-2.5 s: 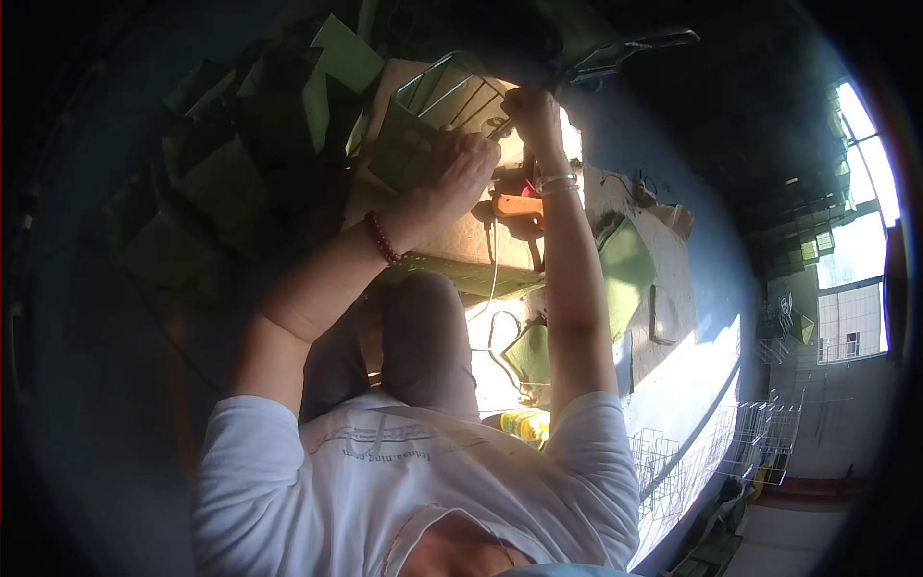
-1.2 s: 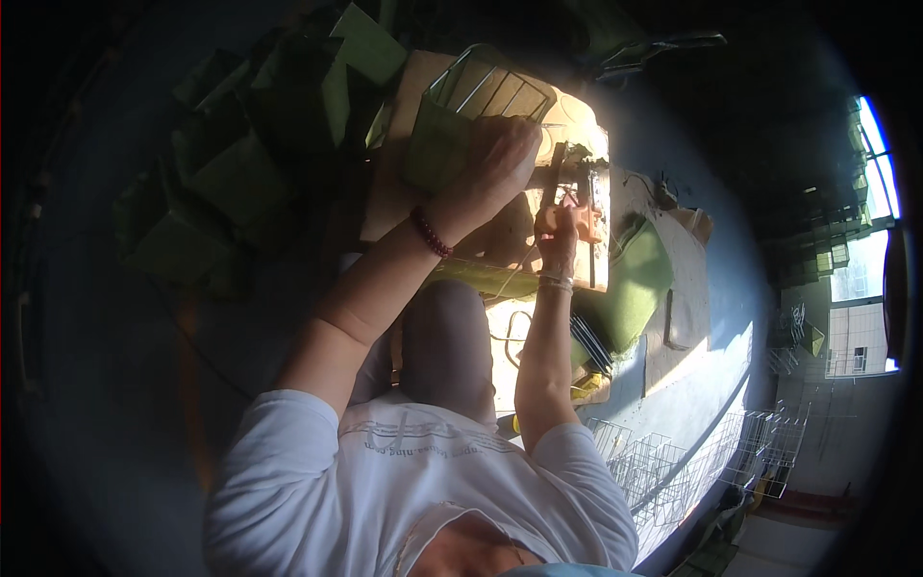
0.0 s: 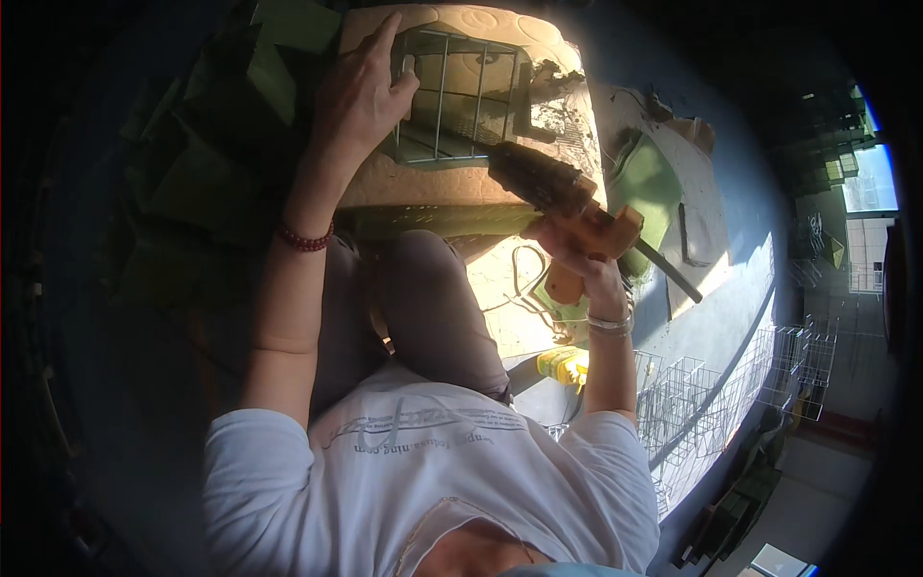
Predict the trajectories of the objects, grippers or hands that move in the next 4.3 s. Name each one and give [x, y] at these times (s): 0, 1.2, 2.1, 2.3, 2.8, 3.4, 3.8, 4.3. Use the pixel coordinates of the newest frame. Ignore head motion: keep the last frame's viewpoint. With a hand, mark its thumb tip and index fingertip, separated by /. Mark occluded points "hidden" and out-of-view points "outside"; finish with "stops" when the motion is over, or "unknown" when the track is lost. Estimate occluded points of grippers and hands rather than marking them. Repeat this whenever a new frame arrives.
wire basket with green fabric cover: [450, 98] [437, 111] [437, 108] [436, 110] [434, 109] [430, 110] stops
orange hot glue gun: [570, 209] [535, 227] [505, 234] [508, 234] [511, 233] [490, 232] [476, 231] [469, 220]
left hand: [408, 68]/[395, 16] [407, 55]/[397, 45] [407, 55]/[400, 48] [406, 56]/[399, 48] [407, 56]/[401, 47] [397, 55]/[385, 53] [383, 61]/[368, 63] [379, 63]/[364, 65]
right hand: [547, 244]/[542, 218] [517, 262]/[509, 247] [488, 270]/[481, 259] [490, 270]/[485, 260] [487, 269]/[482, 262] [474, 268]/[469, 263] [460, 273]/[462, 262] [451, 266]/[454, 250]

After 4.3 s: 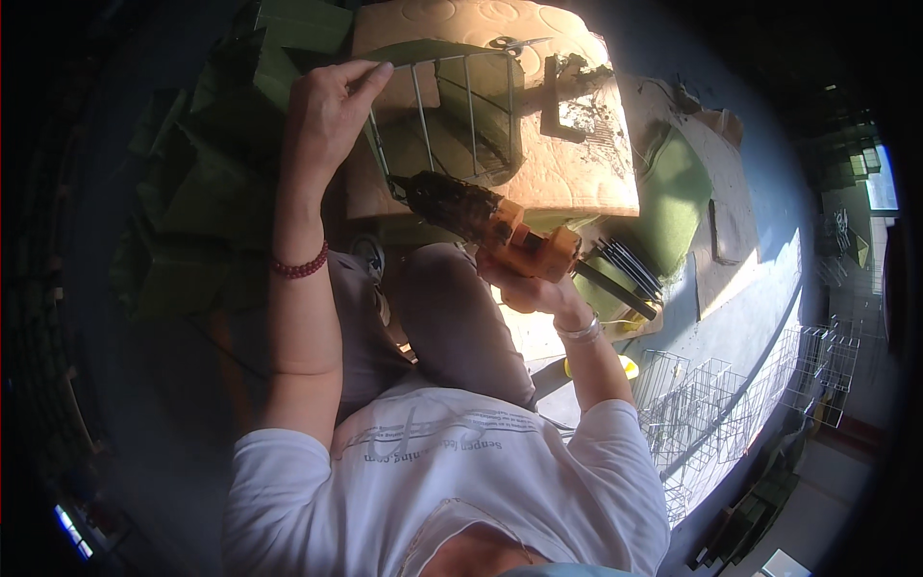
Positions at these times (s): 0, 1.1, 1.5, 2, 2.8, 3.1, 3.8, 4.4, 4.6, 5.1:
orange hot glue gun: [498, 228] [499, 196] [501, 188] [498, 197] [498, 197] [494, 205] [502, 208] [502, 209] [510, 231] [535, 240]
right hand: [479, 281]/[482, 264] [495, 240]/[479, 244] [480, 238]/[472, 231] [487, 242]/[477, 228] [488, 262]/[472, 245] [482, 257]/[475, 237] [483, 257]/[478, 249] [487, 265]/[482, 254] [499, 279]/[487, 271] [515, 285]/[514, 266]

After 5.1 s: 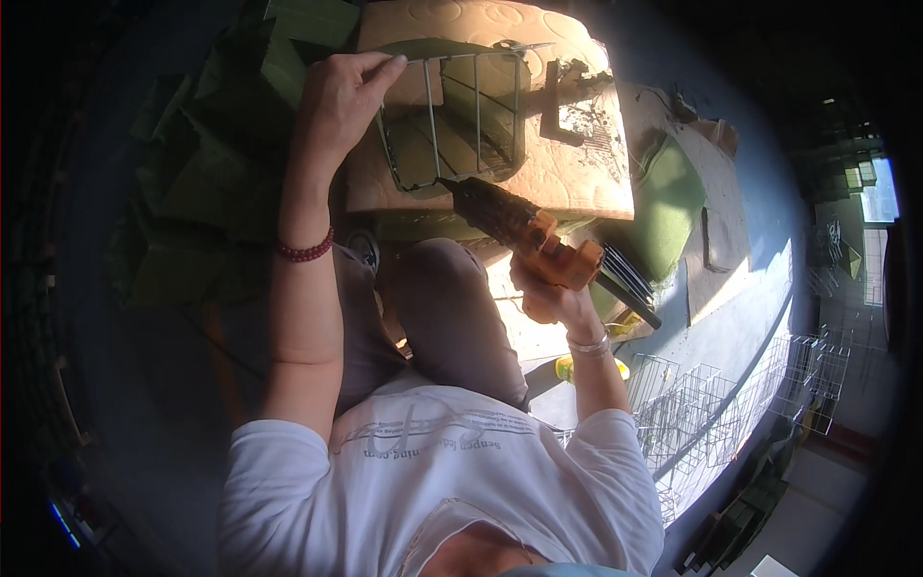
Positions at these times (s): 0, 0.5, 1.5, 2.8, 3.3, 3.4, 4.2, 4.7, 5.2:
orange hot glue gun: [534, 238] [549, 239] [570, 238] [581, 237] [571, 239] [563, 239] [582, 230] [584, 235] [594, 227]
left hand: [404, 59]/[391, 64] [404, 60]/[391, 64] [408, 59]/[393, 59] [417, 59]/[403, 59] [419, 56]/[396, 76] [420, 56]/[395, 77] [424, 61]/[408, 65] [436, 64]/[419, 67] [443, 69]/[431, 67]
right hand: [513, 282]/[512, 263] [525, 278]/[525, 263] [547, 271]/[548, 261] [559, 268]/[560, 265] [549, 277]/[551, 266] [542, 280]/[544, 267] [557, 265]/[557, 249] [560, 268]/[565, 259] [568, 258]/[571, 251]

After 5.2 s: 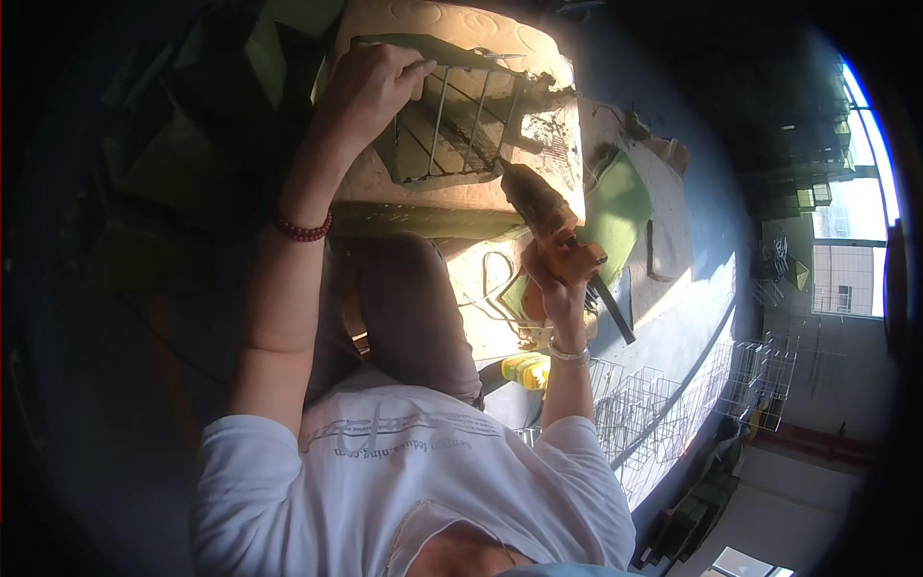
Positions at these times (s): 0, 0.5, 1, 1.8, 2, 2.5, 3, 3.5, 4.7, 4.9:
wire basket with green fabric cover: [447, 114] [445, 114] [443, 114] [443, 113] [443, 113] [440, 110] [429, 99] [408, 65] [413, 50] [413, 50]
orange hot glue gun: [554, 228] [557, 220] [563, 211] [569, 205] [564, 205] [562, 209] [577, 181] [520, 129] [530, 144] [530, 144]
left hand: [433, 66]/[420, 63] [433, 65]/[420, 66] [428, 70]/[418, 67] [435, 72]/[426, 67] [436, 72]/[427, 68] [430, 69]/[421, 65] [393, 35]/[379, 42] outside/[366, 15] outside outside
right hand: [528, 256]/[530, 249] [530, 251]/[535, 240] [536, 240]/[538, 232] [541, 234]/[547, 222] [537, 238]/[543, 227] [533, 240]/[537, 231] [580, 191]/[561, 177] [552, 137]/[528, 131] [542, 376]/[529, 384] [565, 378]/[562, 383]

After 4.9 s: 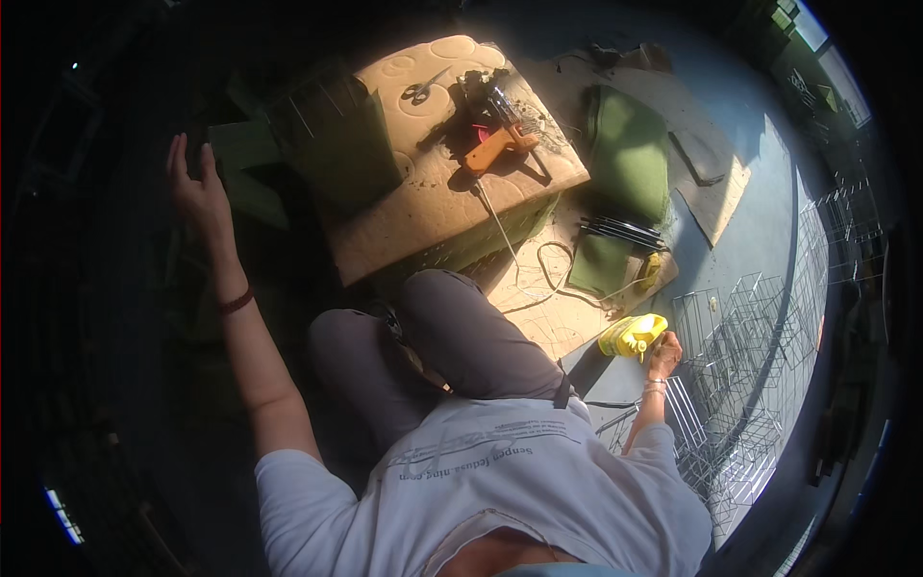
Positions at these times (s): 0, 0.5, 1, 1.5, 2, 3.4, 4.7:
wire basket with green fabric cover: [339, 144] [339, 144] [312, 145] [309, 137] [317, 136] [315, 143] [308, 145]
left hand: [201, 148]/[181, 137] [394, 209]/[359, 147] [270, 173]/[279, 165] [339, 185]/[338, 166] [340, 177]/[336, 161] [321, 137]/[318, 133] [330, 155]/[324, 144]
right hand: [654, 323]/[655, 328] [401, 191]/[370, 185] [363, 188]/[365, 162] [333, 61]/[333, 59] [338, 67]/[341, 70] [345, 146]/[323, 141] [349, 149]/[331, 140]

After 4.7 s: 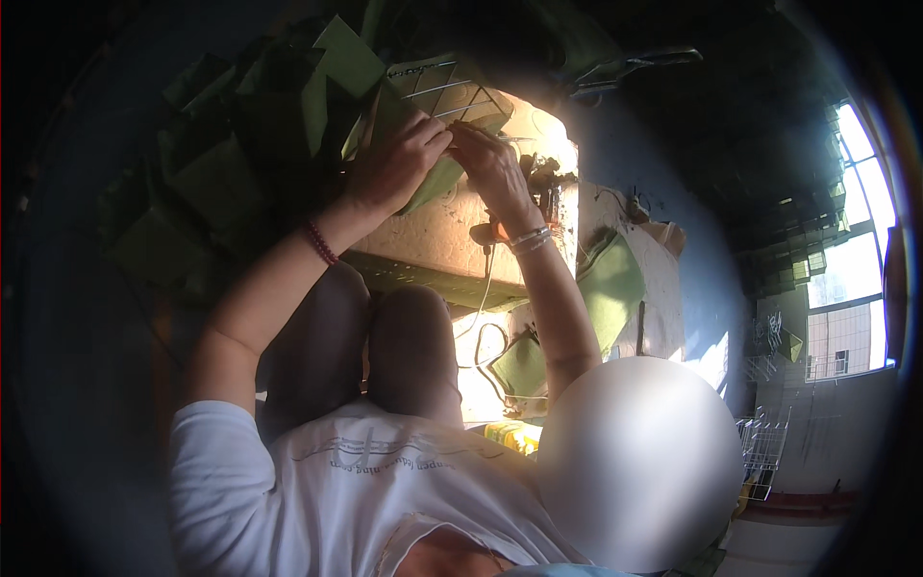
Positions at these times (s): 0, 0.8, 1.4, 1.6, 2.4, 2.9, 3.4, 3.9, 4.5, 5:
wire basket with green fabric cover: [433, 123] [429, 125] [436, 126] [432, 123] [440, 131] [439, 132] [447, 138] [436, 138] [446, 138] [457, 133]
left hand: [437, 145]/[443, 133] [426, 153]/[434, 140] [437, 150]/[440, 145] [442, 151]/[447, 138] [450, 149]/[447, 145] [452, 167]/[449, 159] [450, 169]/[448, 158] [457, 169]/[459, 159] [467, 171]/[464, 162] [439, 165]/[459, 149]
right hand: [455, 154]/[450, 136] [483, 141]/[472, 119] [476, 157]/[458, 130] [492, 133]/[485, 99] [469, 166]/[460, 153] [503, 146]/[496, 141] [494, 167]/[480, 152] [513, 144]/[495, 122] [509, 145]/[507, 143] [518, 181]/[516, 152]

